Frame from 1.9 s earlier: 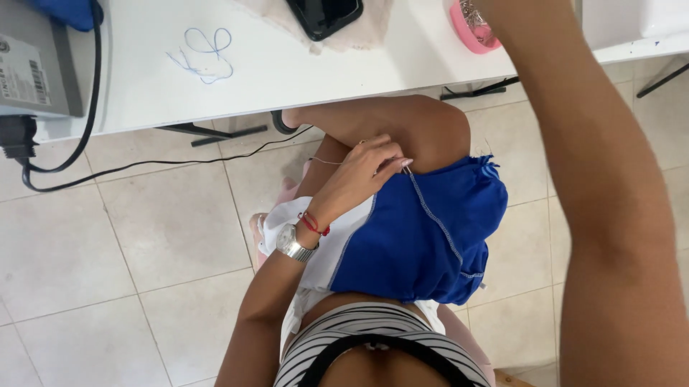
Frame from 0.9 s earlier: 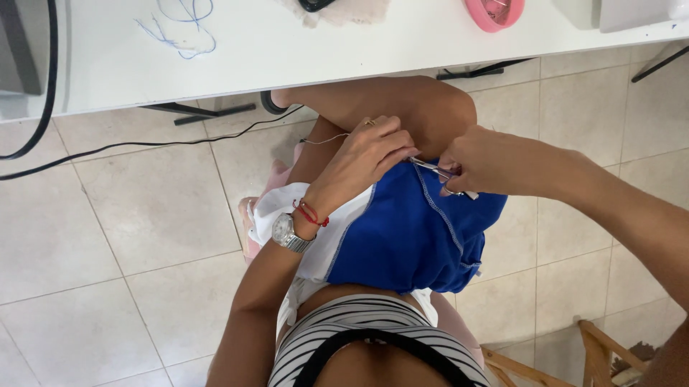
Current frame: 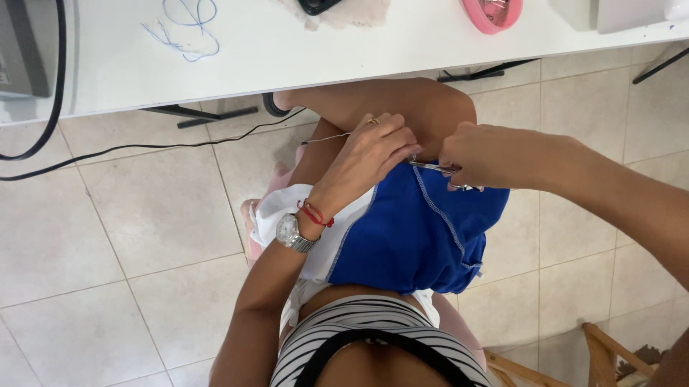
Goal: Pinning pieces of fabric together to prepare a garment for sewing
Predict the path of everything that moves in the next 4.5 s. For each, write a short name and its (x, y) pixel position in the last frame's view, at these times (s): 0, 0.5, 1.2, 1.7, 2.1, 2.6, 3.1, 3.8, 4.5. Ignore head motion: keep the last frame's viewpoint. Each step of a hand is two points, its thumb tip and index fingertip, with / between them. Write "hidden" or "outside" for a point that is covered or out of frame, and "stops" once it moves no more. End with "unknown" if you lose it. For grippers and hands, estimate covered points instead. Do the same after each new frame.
small metal scissors: (435, 168) (441, 139) outside hidden hidden hidden hidden hidden hidden
bent-tip tweezers: (475, 188) (480, 168) (436, 71) (431, 53) (426, 39) stops
loose piece of thread: (328, 138) hidden hidden (195, 19) stops
left hand: (419, 147)/(412, 149) (317, 65)/(320, 85) outside (407, 175)/(392, 147) (418, 183)/(409, 169) (402, 191)/(410, 182) (408, 199)/(409, 185) (417, 197)/(418, 174) (417, 192)/(420, 188)
right hand: (453, 187)/(453, 174) (446, 166)/(483, 163) (442, 23)/outside (464, 25)/(433, 25) (422, 180)/(426, 159) (429, 187)/(429, 193) (421, 195)/(424, 191) (420, 189)/(425, 180) (425, 187)/(427, 177)

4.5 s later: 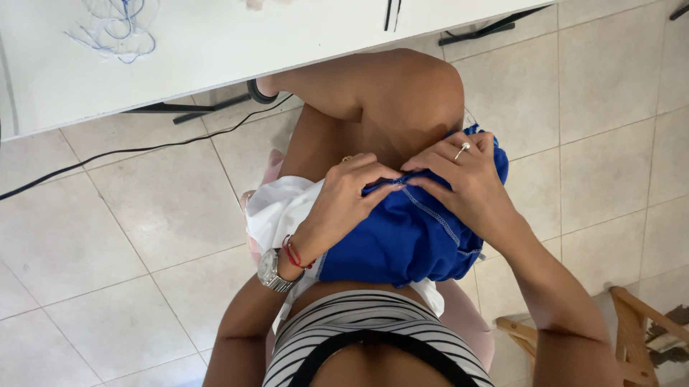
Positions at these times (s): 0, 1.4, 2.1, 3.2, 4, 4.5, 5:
blue and white garment: (382, 229) (394, 215) (390, 222) (408, 227) (411, 227) (407, 229) (406, 231)
metal sewing pin: hidden hidden (443, 93) (408, 173) (410, 177) (409, 189) (404, 193)
left hand: (400, 183)/(402, 179) (413, 159)/(408, 156) (410, 162)/(410, 156) (415, 172)/(415, 167) (405, 166)/(401, 158) (392, 172)/(390, 161) (394, 176)/(395, 168)
right hand: (408, 178)/(409, 166) outside (443, 91)/(448, 89) (412, 177)/(418, 176) (410, 179)/(425, 180) (414, 191)/(424, 185) (411, 193)/(423, 188)

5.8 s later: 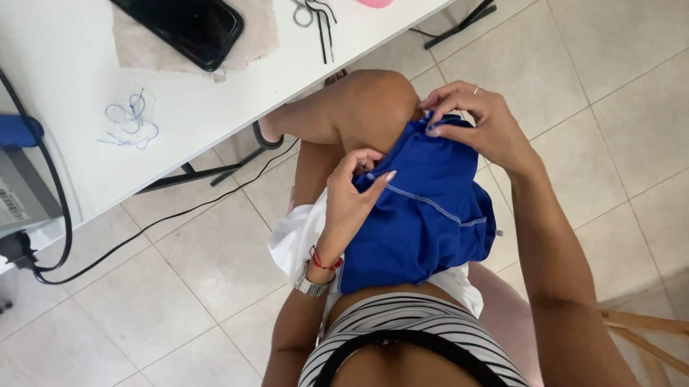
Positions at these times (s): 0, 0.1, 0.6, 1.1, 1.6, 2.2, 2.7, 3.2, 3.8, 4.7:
blue and white garment: (401, 217) (401, 219) (402, 218) (395, 212) (386, 215) (379, 215) (382, 216) stops
left hand: (395, 172)/(380, 157) (393, 174)/(381, 160) (387, 172)/(384, 160) (380, 153)/(374, 152) (375, 156)/(373, 155) (372, 156)/(371, 153) (374, 156)/(373, 154) (375, 154)/(373, 154) (354, 144)/(372, 153) (369, 150)/(375, 155)
right hand: (426, 133)/(431, 121) (425, 133)/(434, 122) (425, 127)/(442, 116) (413, 117)/(427, 99) outside outside outside outside outside outside

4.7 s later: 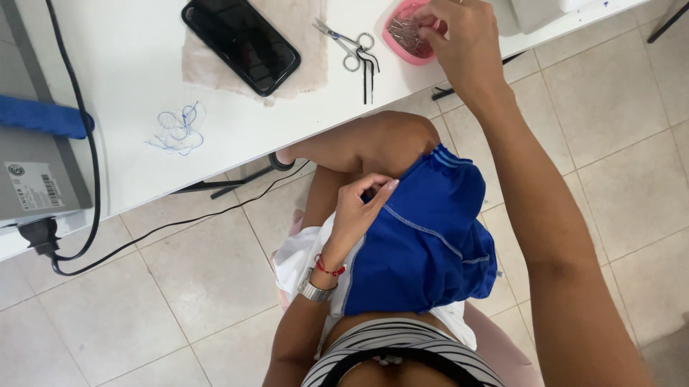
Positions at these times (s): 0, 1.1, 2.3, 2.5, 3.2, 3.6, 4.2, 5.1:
right hand: (426, 32)/(412, 20) (434, 8)/(434, 23) (419, 20)/(435, 18) (437, 29)/(438, 25) (436, 37)/(442, 29) (448, 40)/(435, 37) (433, 40)/(434, 29) (444, 32)/(448, 28)

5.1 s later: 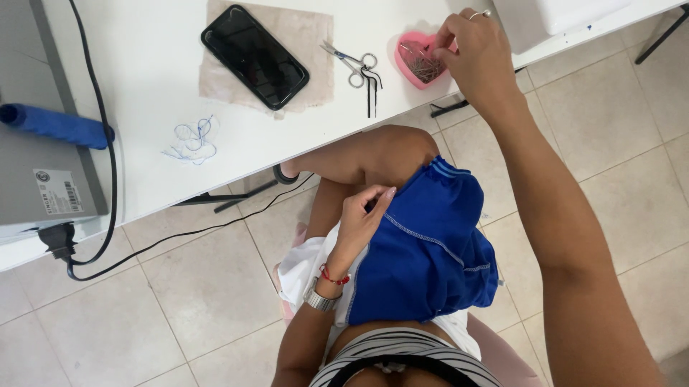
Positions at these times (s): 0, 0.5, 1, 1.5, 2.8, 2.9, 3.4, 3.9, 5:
metal sewing pin: hidden hidden hidden hidden hidden hidden hidden (433, 135) (419, 198)
left hand: (393, 191)/(399, 198) (393, 190)/(398, 199) (394, 169)/(392, 171) (416, 46)/(419, 57) (413, 51)/(418, 54) (410, 51)/(418, 55) (420, 35)/(436, 32) (423, 134)/(426, 130) (413, 200)/(396, 195)
right hand: (440, 53)/(444, 50) (431, 58)/(436, 57) (442, 53)/(445, 53) (441, 48)/(440, 52) (435, 55)/(444, 55) (438, 53)/(443, 52) (428, 53)/(436, 41) (429, 132)/(439, 129) (424, 196)/(425, 193)

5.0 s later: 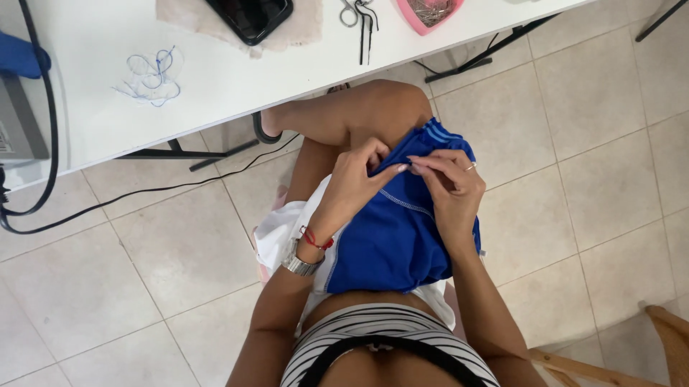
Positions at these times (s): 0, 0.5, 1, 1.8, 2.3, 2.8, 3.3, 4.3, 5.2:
left hand: (402, 166)/(385, 159) (399, 149)/(399, 154) (403, 162)/(406, 160) (390, 157)/(390, 146) (421, 154)/(405, 136) (426, 143)/(418, 132) (446, 143)/(434, 125) (428, 124)/(430, 121) (428, 123)/(429, 119)
right hand: (415, 162)/(416, 158) (412, 165)/(409, 161) (404, 171)/(405, 170) (404, 171)/(412, 165) (428, 138)/(439, 124) (420, 141)/(432, 133) (430, 140)/(443, 128) (436, 13)/(441, 5) outside

